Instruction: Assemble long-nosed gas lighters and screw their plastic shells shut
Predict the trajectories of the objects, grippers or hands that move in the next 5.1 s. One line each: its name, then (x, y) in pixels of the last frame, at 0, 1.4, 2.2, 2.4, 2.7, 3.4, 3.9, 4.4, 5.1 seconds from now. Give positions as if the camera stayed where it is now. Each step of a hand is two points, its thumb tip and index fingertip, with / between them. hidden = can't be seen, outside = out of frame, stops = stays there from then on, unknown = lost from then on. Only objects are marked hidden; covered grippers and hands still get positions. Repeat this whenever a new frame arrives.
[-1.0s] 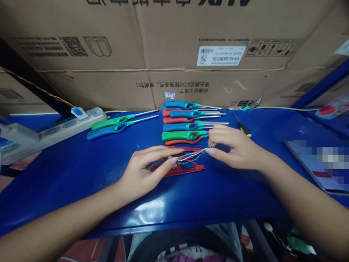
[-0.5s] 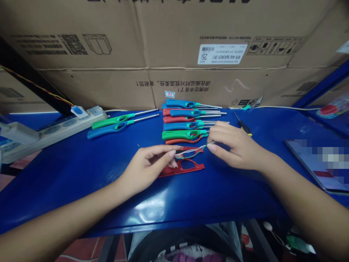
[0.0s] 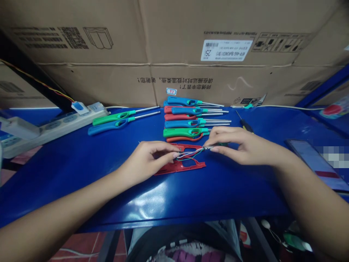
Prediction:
metal nozzle tube with teal collar and wires: (209, 148) (208, 163) (208, 163) (208, 164) (208, 164) (204, 163) (203, 162) stops
left hand: (179, 155)/(182, 153) (178, 163)/(181, 163) (179, 161)/(182, 161) (179, 161)/(182, 160) (178, 161)/(181, 161) (177, 160)/(179, 160) (178, 160)/(179, 158) (178, 159)/(179, 157) (174, 165)/(177, 161)
right hand: (213, 151)/(204, 150) (214, 160)/(217, 168) (217, 161)/(218, 170) (219, 161)/(218, 170) (218, 164)/(217, 172) (195, 166)/(191, 165) (194, 165)/(197, 163) (193, 164)/(193, 164) (196, 162)/(195, 164)

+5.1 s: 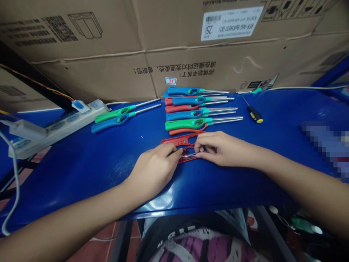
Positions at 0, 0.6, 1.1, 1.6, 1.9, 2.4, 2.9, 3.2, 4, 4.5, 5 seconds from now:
metal nozzle tube with teal collar and wires: (208, 151) (210, 151) (212, 154) (212, 153) (212, 155) (212, 156) (213, 156) (213, 157) (223, 148) (226, 153) (226, 154)
small teal plastic trigger: (257, 90) (257, 90) (257, 90) (257, 90) (257, 90) (257, 90) (257, 90) (257, 90) (257, 90) (257, 90) (268, 93)
left hand: (178, 158)/(180, 154) (179, 164)/(182, 154) (178, 166)/(185, 153) (185, 165)/(190, 154) (187, 166)/(189, 159) (180, 170)/(191, 159) (182, 169)/(191, 163) (182, 170)/(191, 163) (179, 170)/(195, 160) (175, 170)/(193, 162) (176, 171)/(193, 162)
right hand: (200, 154)/(199, 156) (201, 154)/(200, 157) (200, 161)/(201, 163) (197, 155)/(199, 159) (199, 158)/(200, 159) (202, 164)/(205, 162) (205, 160)/(205, 161) (205, 161)/(203, 162) (207, 152)/(205, 152) (259, 95)/(253, 91) (259, 94)/(262, 92)

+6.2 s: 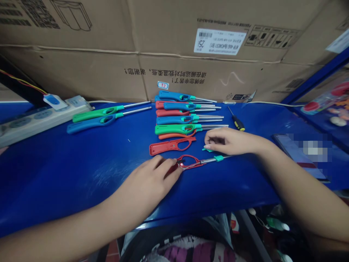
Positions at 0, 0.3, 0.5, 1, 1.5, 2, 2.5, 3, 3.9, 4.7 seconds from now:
small teal plastic trigger: (207, 149) (206, 146) (193, 154) (185, 161) (184, 162) (183, 163) (185, 165) stops
clear lighter gas tank: hidden hidden hidden hidden hidden hidden hidden (243, 98) (184, 135) (169, 159)
left hand: (164, 178)/(183, 168) (161, 178)/(183, 168) (163, 177)/(184, 168) (163, 177)/(184, 168) (167, 175)/(185, 169) (167, 176)/(184, 169) (166, 181)/(187, 171) (164, 180)/(185, 171) (176, 155)/(178, 142) (178, 156)/(179, 162)
right hand: (206, 149)/(209, 148) (209, 152)/(213, 149) (200, 158)/(200, 157) (194, 162)/(194, 165) (194, 164)/(194, 166) (196, 167)/(194, 168) (190, 163)/(189, 163) (239, 100)/(232, 97) (183, 143)/(184, 143) (190, 173)/(189, 171)

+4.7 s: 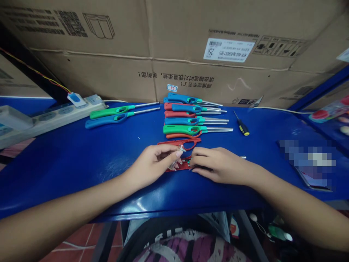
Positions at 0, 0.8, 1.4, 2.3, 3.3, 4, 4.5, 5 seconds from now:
metal nozzle tube with teal collar and wires: (221, 161) hidden hidden (210, 160) (212, 161) (210, 162) (212, 158) (212, 158)
left hand: (185, 153)/(185, 159) (190, 161)/(188, 157) (187, 163)/(186, 157) (186, 162)/(185, 158) (183, 165)/(183, 156) stops
right hand: (195, 170)/(193, 169) (196, 165)/(197, 161) (199, 163)/(194, 162) (197, 153)/(195, 156) (212, 162)/(216, 166) (210, 164)/(203, 152) (189, 167)/(189, 160) (187, 162)/(191, 161)

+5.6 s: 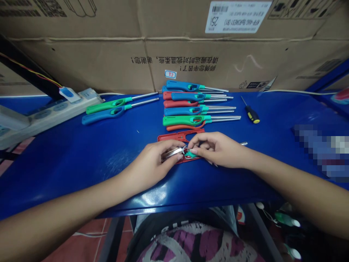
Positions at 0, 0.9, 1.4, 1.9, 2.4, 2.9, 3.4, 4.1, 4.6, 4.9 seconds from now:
clear lighter gas tank: (174, 152) (174, 152) (174, 152) (174, 153) (175, 154) (175, 155) (175, 155) (178, 151) (173, 156) (170, 159)
left hand: (184, 155)/(187, 148) (183, 157)/(183, 152) (184, 157)/(184, 152) (185, 156)/(184, 152) (186, 157)/(187, 154) (187, 157)/(187, 155) (188, 157)/(187, 154) (185, 154)/(187, 151) (177, 159)/(180, 155) (171, 164)/(172, 158)
right hand: (190, 152)/(191, 152) (190, 151)/(194, 154) (190, 151)/(194, 153) (190, 151)/(193, 154) (189, 151)/(191, 155) (188, 150)/(191, 156) (187, 151)/(191, 156) (189, 145)/(193, 150) (190, 141)/(190, 144) (190, 141)/(189, 144)

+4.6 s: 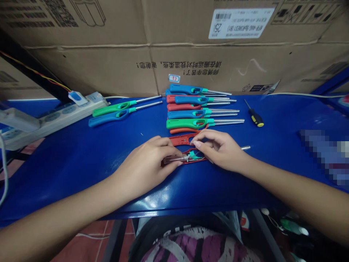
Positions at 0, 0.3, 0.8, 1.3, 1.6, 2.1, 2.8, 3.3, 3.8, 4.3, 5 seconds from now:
metal nozzle tube with teal collar and wires: (222, 152) (223, 152) (220, 150) (216, 147) (215, 148) (212, 154) (214, 155) stops
clear lighter gas tank: (177, 159) (173, 161) (177, 163) (177, 165) (178, 166) (178, 165) (181, 162) stops
left hand: (181, 162)/(184, 158) (174, 167)/(175, 161) (176, 165)/(176, 165) (179, 168)/(176, 168) (178, 167)/(178, 168) (177, 167)/(179, 167) (183, 170)/(195, 163) (181, 170)/(193, 163) (180, 170)/(192, 163) (179, 169)/(192, 162) (183, 165)/(191, 160)
right hand: (194, 145)/(193, 147) (194, 144)/(193, 147) (196, 162)/(186, 161) (196, 168)/(186, 163) (201, 159)/(193, 156) (207, 161)/(205, 159) (206, 161)/(207, 159) (205, 160)/(205, 158) (210, 156)/(205, 152) (209, 155)/(215, 154) (208, 160)/(206, 159)

